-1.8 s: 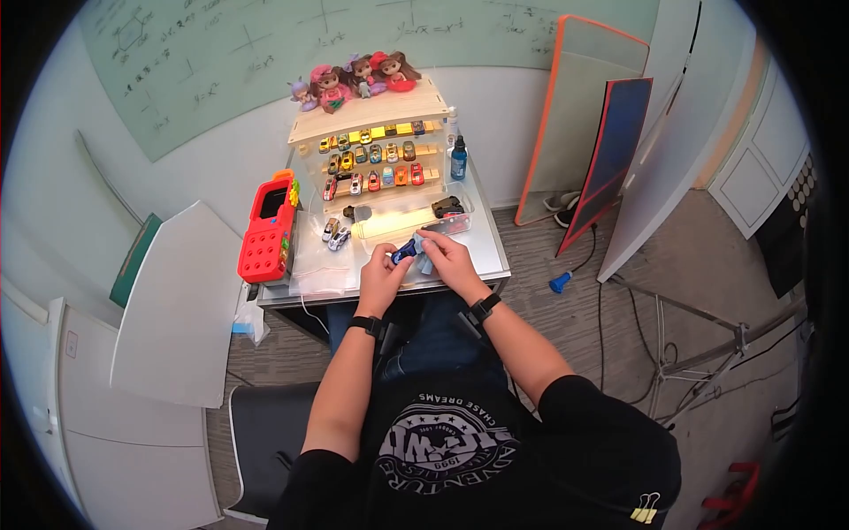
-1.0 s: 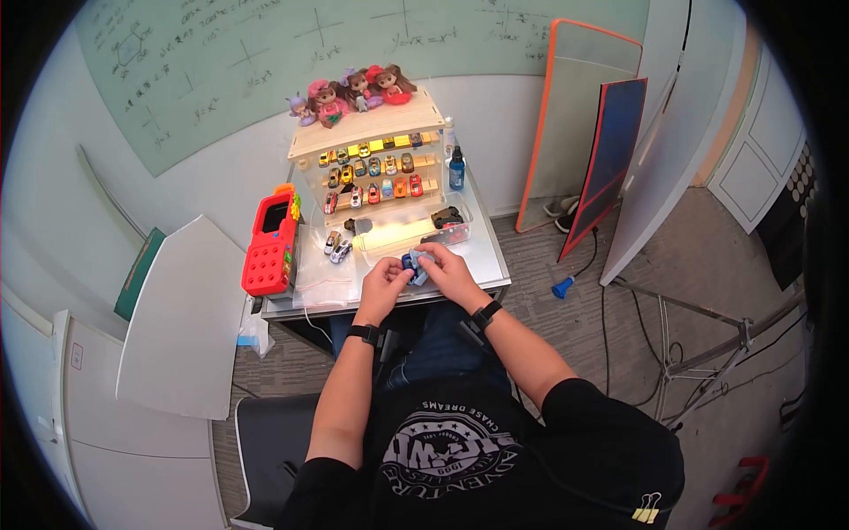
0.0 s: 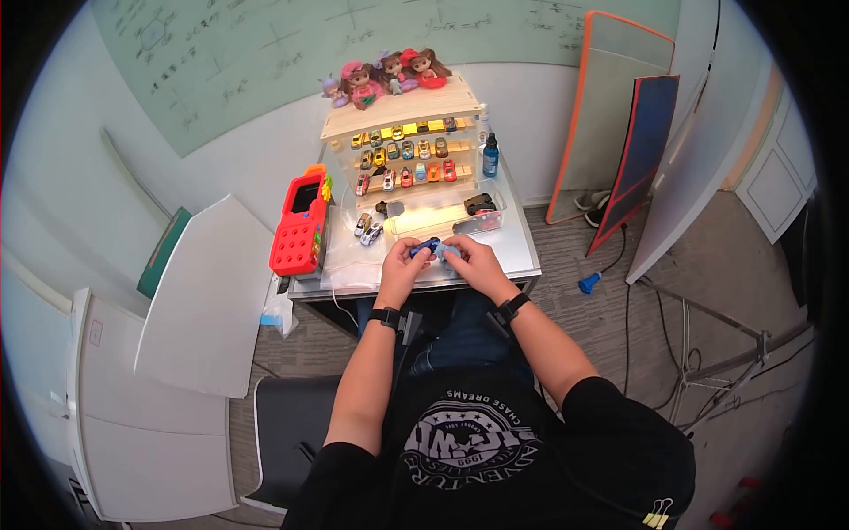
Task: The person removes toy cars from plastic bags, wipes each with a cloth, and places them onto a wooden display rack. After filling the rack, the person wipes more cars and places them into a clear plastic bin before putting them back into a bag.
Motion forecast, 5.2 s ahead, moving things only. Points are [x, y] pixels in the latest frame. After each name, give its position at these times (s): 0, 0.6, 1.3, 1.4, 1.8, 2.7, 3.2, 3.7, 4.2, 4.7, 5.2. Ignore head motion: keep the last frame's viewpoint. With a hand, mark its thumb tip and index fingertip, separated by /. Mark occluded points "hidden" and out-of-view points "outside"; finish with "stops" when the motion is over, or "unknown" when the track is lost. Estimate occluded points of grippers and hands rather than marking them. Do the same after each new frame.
dark blue toy car: [424, 246] [430, 241] [440, 249] [442, 251] [438, 247] [429, 242] [424, 240] [434, 245] [441, 250] [437, 247] [433, 247]
left hand: [426, 250]/[423, 244] [434, 254]/[433, 244] [441, 260]/[439, 250] [442, 261]/[439, 251] [439, 258]/[436, 249] [433, 253]/[432, 246] [430, 251]/[429, 244] [439, 258]/[436, 250] [444, 263]/[440, 254] [438, 257]/[437, 251] [438, 257]/[437, 255]

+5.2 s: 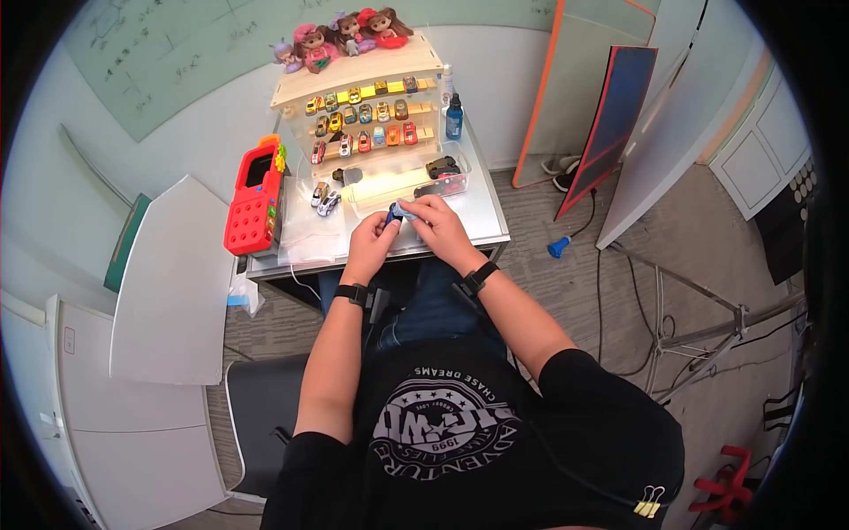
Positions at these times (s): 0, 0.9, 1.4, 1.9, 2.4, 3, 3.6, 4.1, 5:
light blue cleaning cloth: [406, 213] [417, 211] [420, 213] [406, 234] [412, 226] [414, 214] [411, 222] stops
left hand: [399, 224]/[398, 222] [407, 232]/[402, 225] [408, 235]/[401, 227] [394, 221]/[389, 208] [402, 224]/[396, 205] [400, 227]/[393, 212] [400, 230]/[397, 209] [403, 233]/[400, 212] [395, 230]/[394, 206]

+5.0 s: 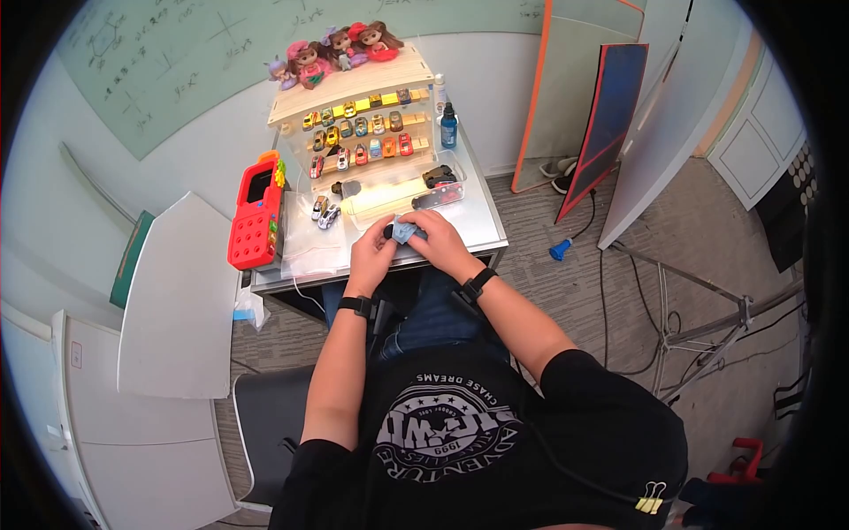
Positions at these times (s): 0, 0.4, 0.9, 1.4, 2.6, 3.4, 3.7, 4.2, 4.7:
dark blue toy car: [390, 232] [387, 227] [385, 226] [388, 229] hidden [341, 221] stops
gold toy car: hidden hidden hidden hidden hidden hidden [425, 210] [387, 237] [387, 236]
left hand: [394, 241]/[393, 217] [387, 234]/[384, 219] [381, 231]/[381, 220] [387, 234]/[387, 224] [353, 205]/[354, 195] [447, 194]/[435, 195] [426, 218]/[419, 201] [393, 241]/[388, 226] [394, 241]/[392, 229]

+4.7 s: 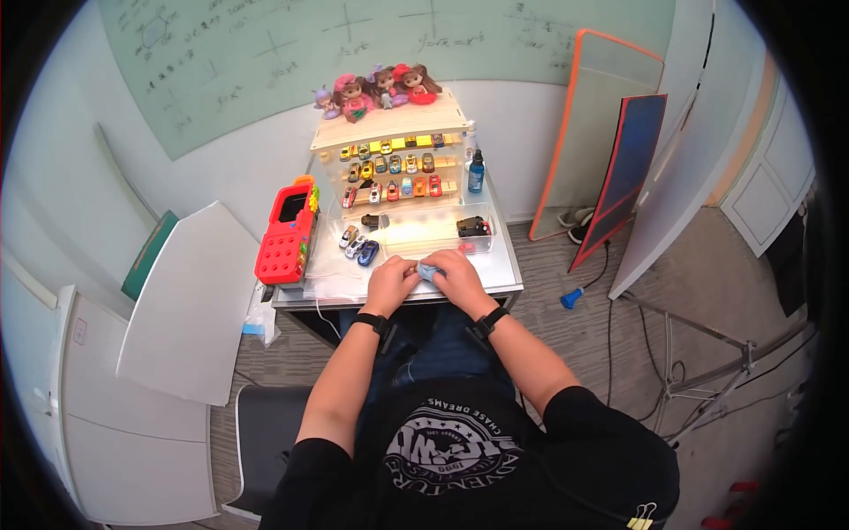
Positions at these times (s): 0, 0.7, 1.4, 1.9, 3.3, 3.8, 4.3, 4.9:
light blue cleaning cloth: [427, 270] [420, 278] [426, 272] [423, 278] [436, 260] [438, 262] [450, 255] [422, 277]
gold toy car: [411, 270] [405, 278] [414, 271] [403, 275] [415, 267] [426, 262] [427, 264] [408, 276]
left hand: [417, 276]/[416, 264] [412, 287]/[407, 275] [422, 277]/[422, 266] [395, 284]/[391, 272] [404, 274]/[401, 265] [430, 267]/[428, 257] [423, 281]/[415, 258] [408, 283]/[409, 267]
right hand: [433, 273]/[426, 263] [428, 278]/[420, 268] [435, 274]/[427, 265] [430, 278]/[423, 270] [439, 262]/[438, 254] [439, 265]/[439, 257] [453, 255]/[449, 248] [431, 281]/[420, 266]

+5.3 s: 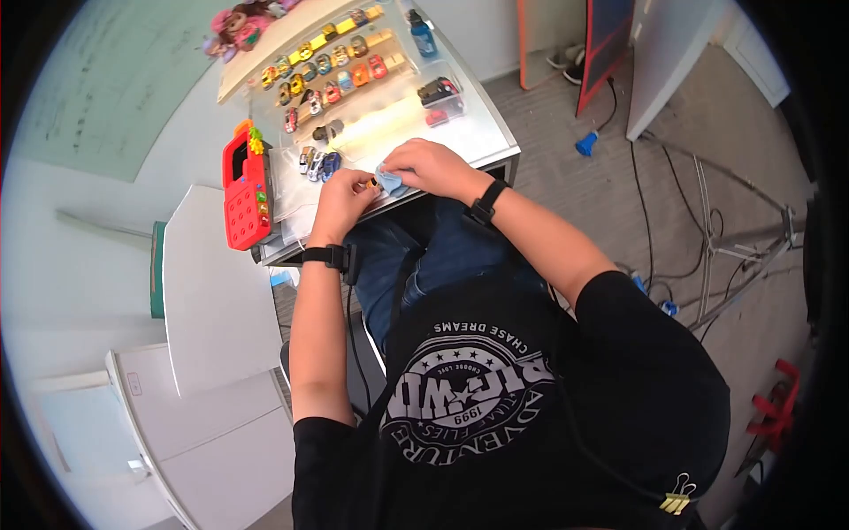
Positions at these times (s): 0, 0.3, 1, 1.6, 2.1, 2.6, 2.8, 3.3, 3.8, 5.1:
light blue cleaning cloth: [389, 179] [412, 153] [474, 114] [464, 126] [462, 130] [422, 153] [390, 154] [399, 174] [399, 156] [398, 160]
gold toy car: [371, 184] [382, 177] [414, 157] [362, 180] [346, 154] [365, 151] [377, 150] [371, 148] [373, 152] [380, 159]
left hand: [379, 191]/[371, 179] [405, 164]/[398, 158] [392, 192]/[366, 171] [368, 190]/[357, 177] [349, 168]/[355, 161] [367, 161]/[372, 150] [382, 161]/[382, 151] [377, 161]/[376, 154] [386, 164]/[369, 150] [387, 170]/[381, 153]
right hand: [400, 178]/[388, 169] [415, 156]/[417, 149] [482, 111]/[473, 102] [474, 121]/[463, 113] [472, 123]/[461, 116] [432, 141]/[422, 133] [390, 150]/[384, 140] [389, 161]/[385, 156] [394, 146]/[391, 139] [397, 146]/[392, 141]

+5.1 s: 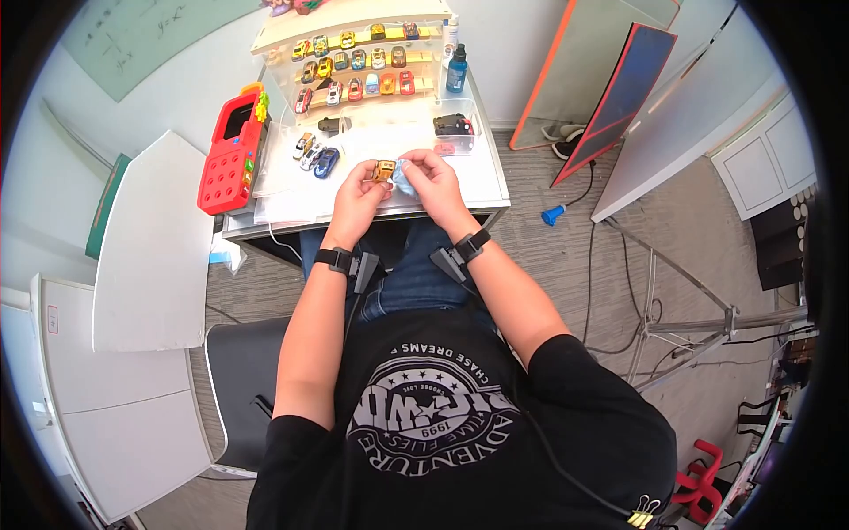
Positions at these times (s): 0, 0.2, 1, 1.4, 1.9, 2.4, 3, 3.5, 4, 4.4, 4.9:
gold toy car: [385, 171] [384, 168] [379, 173] [377, 173] [380, 170] [379, 188] [290, 145] stops
red and black toy car: [458, 126] [458, 126] [458, 126] [458, 126] [458, 126] [458, 126] [458, 126] [458, 126] [473, 125] [464, 123] [363, 182]
left hand: [385, 184]/[385, 165] [385, 183]/[385, 162] [383, 186]/[378, 167] [382, 182]/[377, 165] [388, 175]/[386, 171] [394, 192]/[380, 184] [291, 139]/[286, 127] [407, 119]/[404, 108] [479, 142]/[472, 123] [474, 135]/[469, 118] [376, 191]/[369, 178]
right hand: [406, 164]/[402, 158] [401, 169]/[397, 160] [399, 173]/[394, 159] [396, 175]/[388, 161] [397, 173]/[390, 164] [393, 181]/[386, 172] [395, 181]/[389, 175] [393, 186]/[387, 179] [388, 195]/[389, 184] [391, 189]/[391, 176] [388, 180]/[384, 168]

